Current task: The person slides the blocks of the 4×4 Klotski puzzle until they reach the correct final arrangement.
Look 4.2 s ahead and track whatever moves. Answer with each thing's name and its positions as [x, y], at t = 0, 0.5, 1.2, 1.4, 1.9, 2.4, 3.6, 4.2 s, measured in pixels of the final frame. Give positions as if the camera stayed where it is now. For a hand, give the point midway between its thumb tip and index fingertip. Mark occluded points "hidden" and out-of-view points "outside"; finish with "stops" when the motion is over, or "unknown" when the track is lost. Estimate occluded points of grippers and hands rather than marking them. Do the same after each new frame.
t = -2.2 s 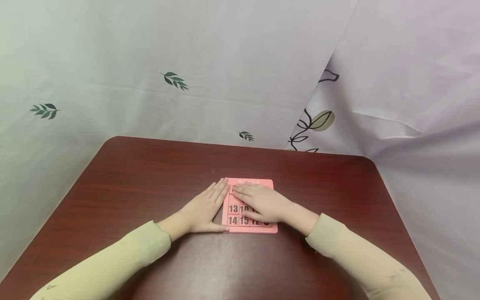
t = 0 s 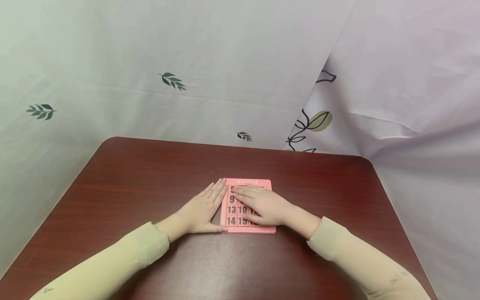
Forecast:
pink number 1 tile: hidden [253, 190] [243, 190] stops
right hand: [234, 207] [254, 209] [244, 207] [252, 206] [261, 206] [255, 206] [261, 211] [264, 221]

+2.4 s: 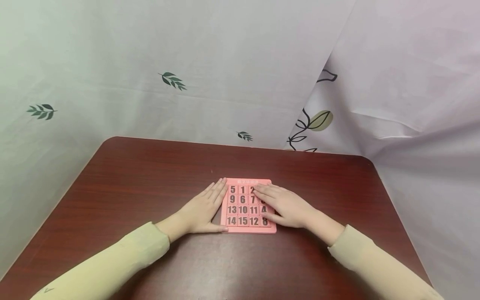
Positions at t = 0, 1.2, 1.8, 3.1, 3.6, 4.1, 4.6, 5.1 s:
pink number 3 tile: [263, 202] [263, 194] stops
pink number 4 tile: [264, 210] [264, 210] [264, 210] [263, 199] stops
pink number 8 tile: [265, 222] [265, 222] [265, 222] [265, 221] [265, 209] stops
pink number 12 tile: [254, 221] [254, 221] [254, 221] [254, 221] [254, 221] [254, 221] [265, 221] hidden
right hand: [255, 206] [262, 211] [265, 221] [269, 240] [265, 228] [255, 242] [267, 241] [247, 243]

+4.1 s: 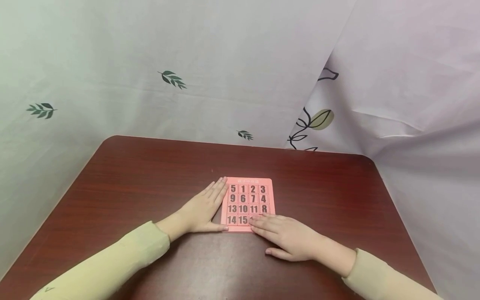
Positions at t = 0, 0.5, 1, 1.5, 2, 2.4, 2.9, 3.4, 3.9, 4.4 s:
pink number 13 tile: [233, 209] [233, 209] [233, 209] [233, 209] [233, 209] [232, 211] [232, 220] stops
pink number 9 tile: [233, 198] [233, 198] [233, 198] [233, 198] [233, 198] [233, 198] [233, 198] [233, 199] [232, 209] [233, 209]
pink number 12 tile: [254, 220] [265, 220] hidden hidden hidden hidden hidden hidden hidden [266, 221]
pink number 15 tile: [243, 220] [243, 220] [243, 220] [253, 221] [254, 221] hidden hidden hidden hidden [255, 221]
right hand: [256, 241] [267, 240] [247, 242] [252, 243] [256, 244] [234, 231] [235, 241] [235, 213] [236, 225] [234, 204]

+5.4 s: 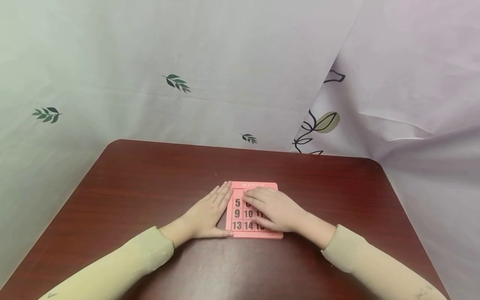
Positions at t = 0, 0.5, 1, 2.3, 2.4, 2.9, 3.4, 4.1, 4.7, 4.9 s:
pink number 3 tile: hidden hidden hidden [269, 193] [269, 193] [259, 193] stops
pink number 4 tile: [269, 203] [269, 203] [269, 203] [269, 203] [269, 203] [269, 203] [270, 202] [269, 193] stops
pink number 8 tile: [270, 213] [270, 213] [270, 213] [270, 213] [270, 213] [270, 213] [270, 213] [270, 213] [271, 209] [270, 203]
right hand: [244, 211] [243, 207] [250, 205] [269, 207] [269, 207] [259, 207] [270, 221] [269, 214] [273, 229] [271, 221]

